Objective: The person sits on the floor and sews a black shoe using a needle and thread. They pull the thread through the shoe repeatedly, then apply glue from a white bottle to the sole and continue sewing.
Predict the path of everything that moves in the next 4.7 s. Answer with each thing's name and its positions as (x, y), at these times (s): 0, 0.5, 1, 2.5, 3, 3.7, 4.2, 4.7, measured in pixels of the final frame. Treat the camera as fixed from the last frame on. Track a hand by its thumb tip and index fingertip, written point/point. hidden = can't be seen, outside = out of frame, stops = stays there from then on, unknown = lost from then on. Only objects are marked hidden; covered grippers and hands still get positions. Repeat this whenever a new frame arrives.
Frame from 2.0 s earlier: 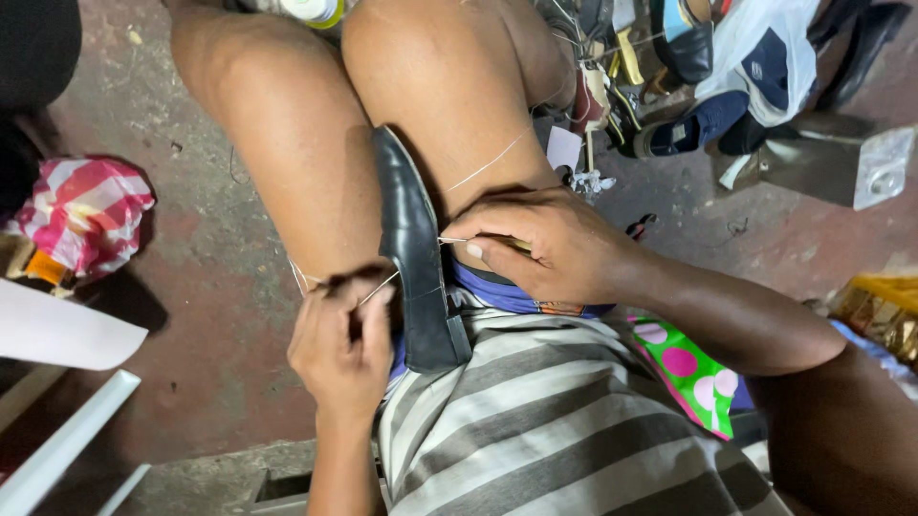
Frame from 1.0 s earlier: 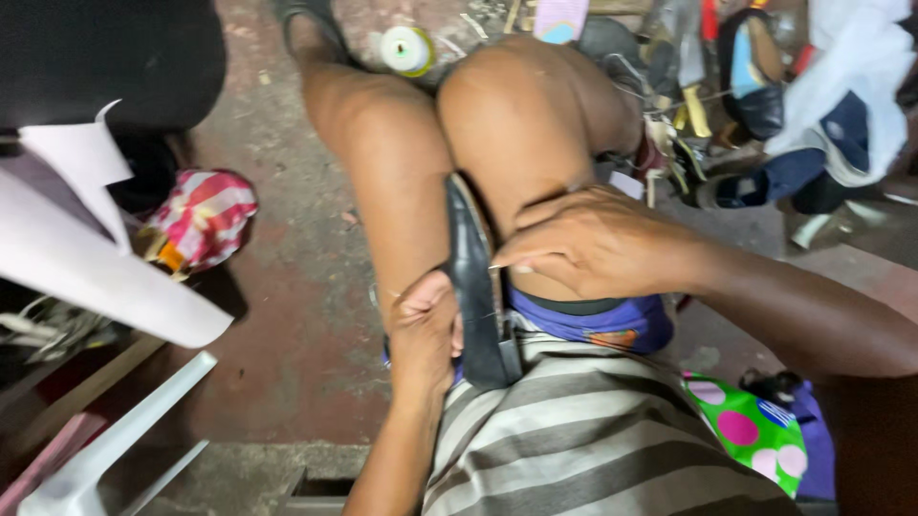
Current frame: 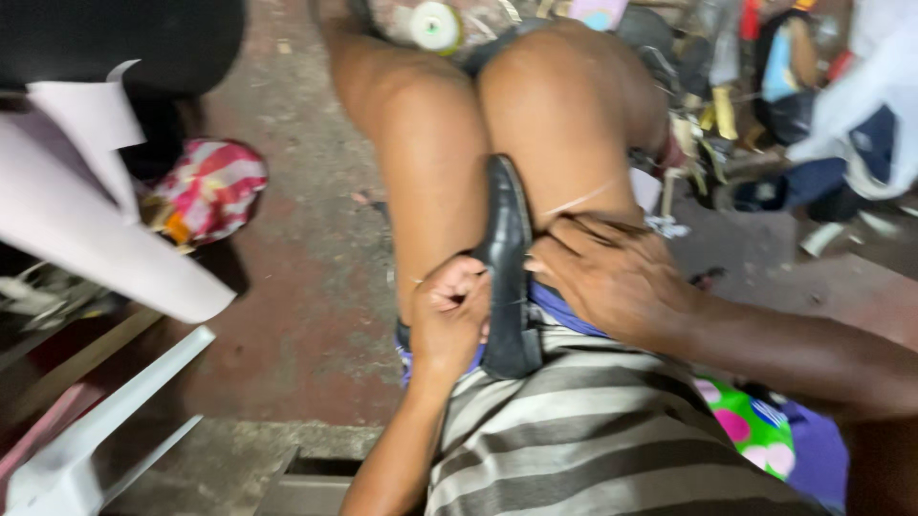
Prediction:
black leather shoe: (508, 267) (491, 265) (502, 249) (510, 219) (510, 234) (511, 252) (492, 238) (501, 239)
sewing awl needle: (544, 259) (537, 249) (602, 243) hidden hidden (614, 228) (546, 243) (555, 257)
white sewing thread: (574, 204) (557, 202) (562, 233) (521, 278) (595, 227) (572, 240) (524, 240) (533, 242)
left hand: (489, 277)/(491, 278) (469, 281)/(475, 276) (519, 284)/(462, 248) (552, 287)/(524, 191) (553, 298)/(512, 190) (457, 268)/(449, 236) (395, 280)/(373, 324) (458, 257)/(441, 250)
right hand: (535, 276)/(545, 257) (527, 263)/(582, 238) (603, 245)/(636, 237) (530, 275)/(532, 251) (864, 201)/(862, 165) (599, 253)/(589, 198) (486, 274)/(506, 192) (517, 294)/(543, 170)

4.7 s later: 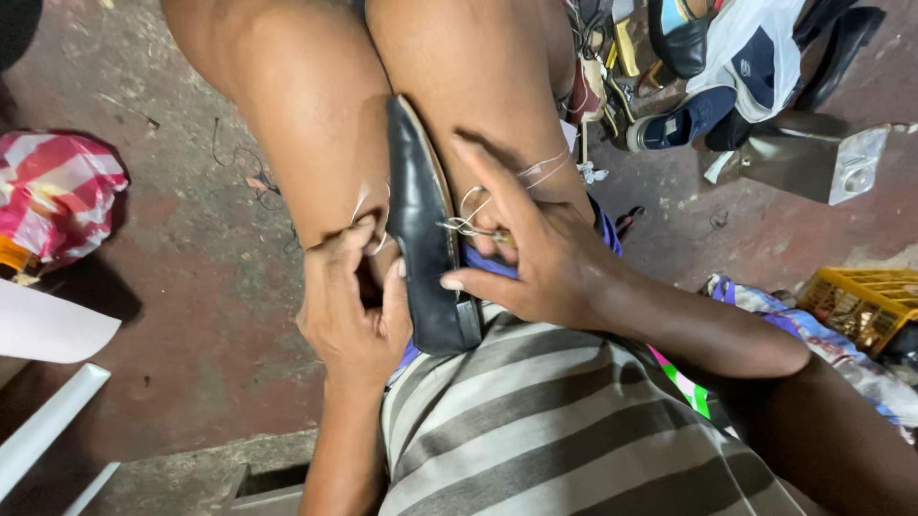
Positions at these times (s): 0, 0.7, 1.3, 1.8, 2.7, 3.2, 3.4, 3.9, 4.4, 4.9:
black leather shoe: (426, 229) (434, 218) (434, 218) (441, 230) (432, 236) (443, 246) (448, 249) (443, 254) (349, 224) (289, 114)
sewing awl needle: (492, 235) (507, 222) (519, 156) (522, 151) (500, 238) (490, 243) (490, 248) (512, 248) (680, 206) (699, 198)
white sewing thread: (466, 222) (465, 224) (458, 211) (466, 221) (575, 145) (615, 174) (626, 183) (646, 186) (511, 183) (515, 154)
left hand: (384, 252)/(362, 248) (372, 257)/(364, 269) (398, 249)/(356, 288) (403, 261)/(376, 281) (396, 275)/(407, 264) (466, 315)/(434, 240) (481, 321)/(453, 244) (454, 308)/(451, 253) (287, 229)/(312, 168) (209, 170)/(254, 94)
right hand: (458, 282)/(463, 136) (479, 232)/(497, 222) (501, 177)/(505, 206) (486, 165)/(499, 189) (475, 186)/(437, 156) (482, 187)/(438, 159) (480, 186)/(439, 158) (493, 201)/(463, 195) (704, 187)/(686, 193) (740, 176)/(718, 151)

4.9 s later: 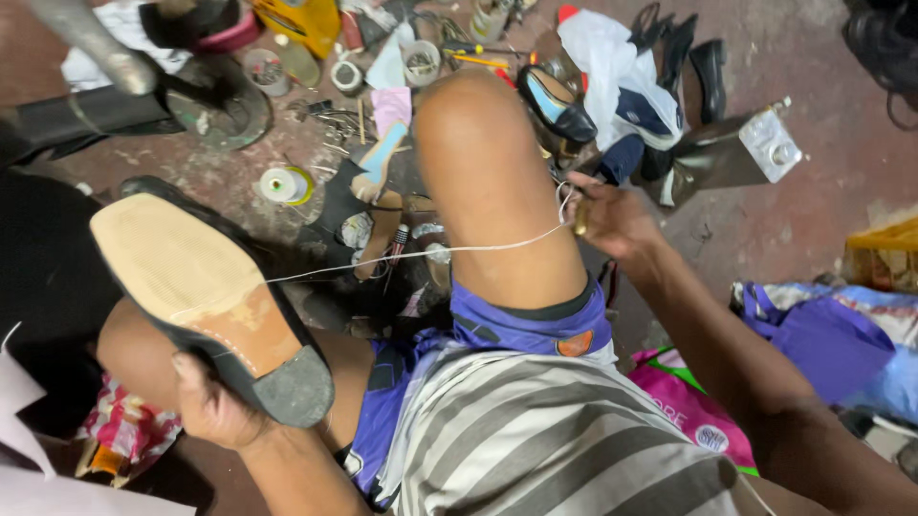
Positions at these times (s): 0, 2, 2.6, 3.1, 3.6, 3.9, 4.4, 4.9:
black leather shoe: (208, 301) (281, 245) (319, 296) (320, 403) (320, 410) (318, 406) (326, 399) (319, 400)
white sewing thread: (430, 252) (399, 271) (417, 209) (403, 296) (399, 314) (394, 312) (393, 354) (388, 341)
white glue bottle: hidden hidden outside (444, 219) (438, 272) (430, 277) stops
left hand: (177, 359)/(199, 302) (275, 313)/(285, 292) (333, 344)/(350, 320) (341, 428)/(350, 406) (344, 426)/(350, 414) (342, 416)/(356, 403) (342, 408)/(358, 396) (336, 409)/(357, 385)
right hand: (591, 184)/(570, 175) outside outside (456, 221)/(431, 192) (443, 267)/(424, 256) (431, 278)/(410, 264) stops

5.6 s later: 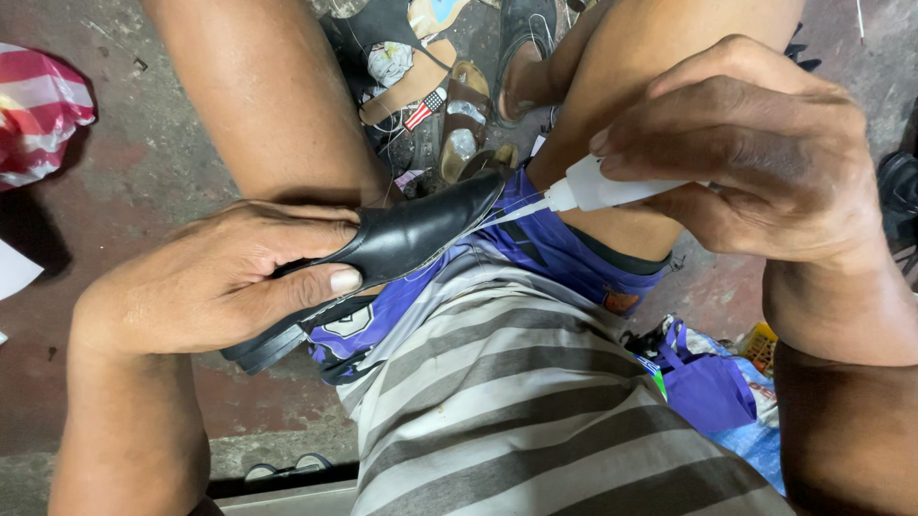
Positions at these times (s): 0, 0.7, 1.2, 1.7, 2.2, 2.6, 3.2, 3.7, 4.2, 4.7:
black leather shoe: (380, 258) (372, 255) (417, 233) (425, 224) (427, 222) (422, 222) (422, 222) (427, 229) (398, 220) (381, 239)
white sewing thread: (480, 222) (474, 221) (652, 135) (647, 121) (648, 127) (638, 126) (641, 129) (651, 131) (673, 121) (488, 207)
white glue bottle: (610, 183) (664, 141) (510, 134) (504, 137) (504, 138) (489, 141) (490, 139) (501, 130) (544, 82) (630, 87)
left hand: (357, 279)/(365, 270) (343, 281)/(364, 259) (401, 252)/(431, 220) (419, 270)/(436, 200) (428, 280)/(437, 209) (423, 275)/(432, 215) (434, 278)/(431, 205) (447, 285)/(444, 222) (372, 282)/(396, 190) (300, 299)/(373, 205)
right hand: (615, 184)/(618, 162) (683, 150)/(689, 109) (474, 179)/(485, 89) (458, 181)/(451, 93) (453, 178)/(454, 99) (440, 205)/(443, 93) (447, 198)/(444, 99) (461, 170)/(445, 107) (520, 129)/(479, 52) (598, 124)/(588, 82)

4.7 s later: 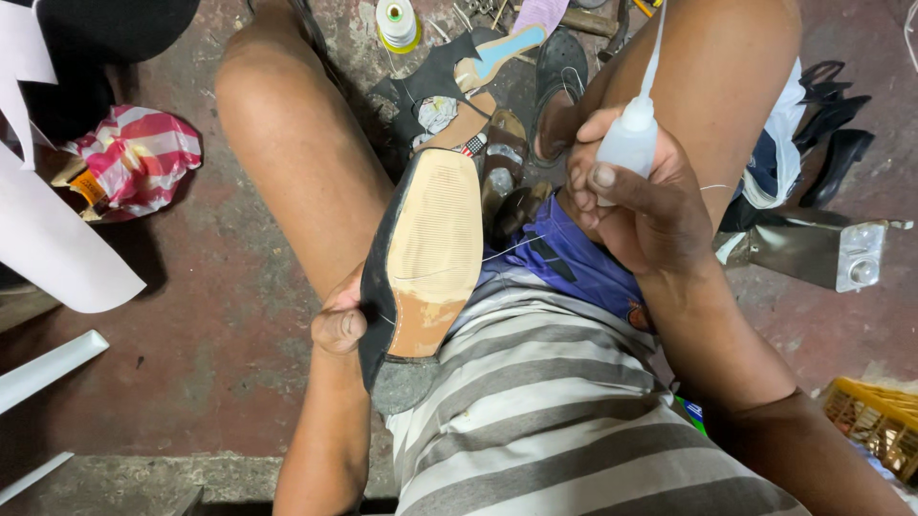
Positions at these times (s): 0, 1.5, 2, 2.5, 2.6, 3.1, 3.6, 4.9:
black leather shoe: (420, 275) (454, 230) (436, 275) (406, 285) (401, 287) (436, 225) (483, 190) (483, 222)
white sewing thread: (514, 248) (522, 230) (500, 282) (482, 305) (479, 311) (522, 263) (567, 188) (609, 158)
white glue bottle: (627, 146) outside hidden hidden hidden hidden hidden hidden
left hand: (351, 324)/(415, 247) (375, 16)/(363, 20) outside outside outside (378, 174)/(402, 182) (427, 173)/(461, 166) (471, 243)/(469, 227)
right hand: (600, 177)/(592, 143) outside unknown

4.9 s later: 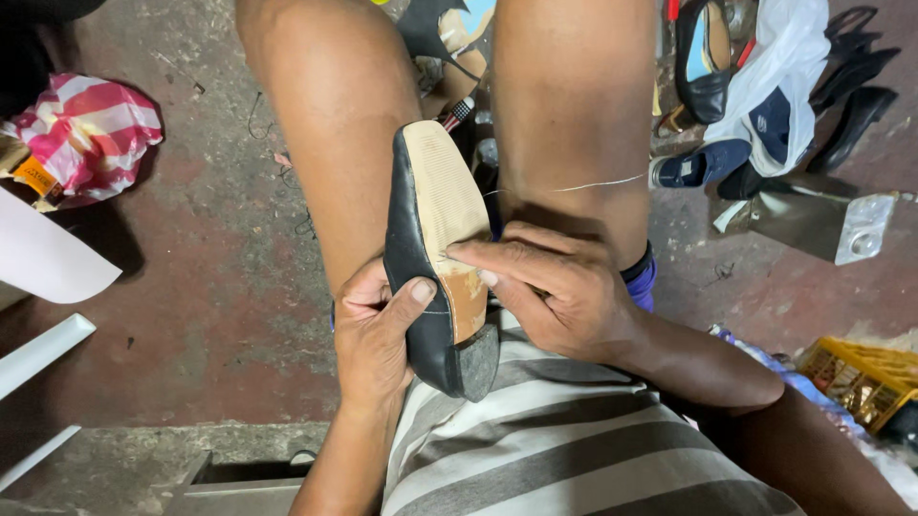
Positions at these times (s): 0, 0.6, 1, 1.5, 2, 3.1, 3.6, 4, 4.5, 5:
black leather shoe: (442, 258) (441, 245) (443, 242) (436, 243) (461, 235) (465, 237) (484, 243) (496, 244) (504, 233) (493, 261)
sewing awl needle: (470, 258) (487, 242) (485, 238) (469, 238) (516, 237) hidden (554, 227) (588, 231) (597, 233) (547, 237)
white sewing thread: (581, 186) (555, 190) (555, 185) (560, 183) (576, 185) hidden (421, 285) (412, 267) (376, 253) (409, 261)
left hand: (428, 284)/(426, 263) (444, 271)/(440, 259) (442, 280)/(442, 253) (434, 281)/(430, 253) (477, 288)/(470, 255) (482, 277)/(477, 259) (367, 324)/(364, 317) (374, 293)/(353, 254) (420, 265)/(441, 281) (473, 247)/(489, 241)
right hand: (489, 272)/(460, 246) (504, 251)/(473, 223) (512, 248)/(474, 224) (505, 262)/(467, 227) (541, 235)/(501, 221) (521, 225)/(509, 209) (547, 228)/(534, 218) (560, 231)/(549, 221) (572, 233)/(555, 220) (558, 247)/(537, 231)

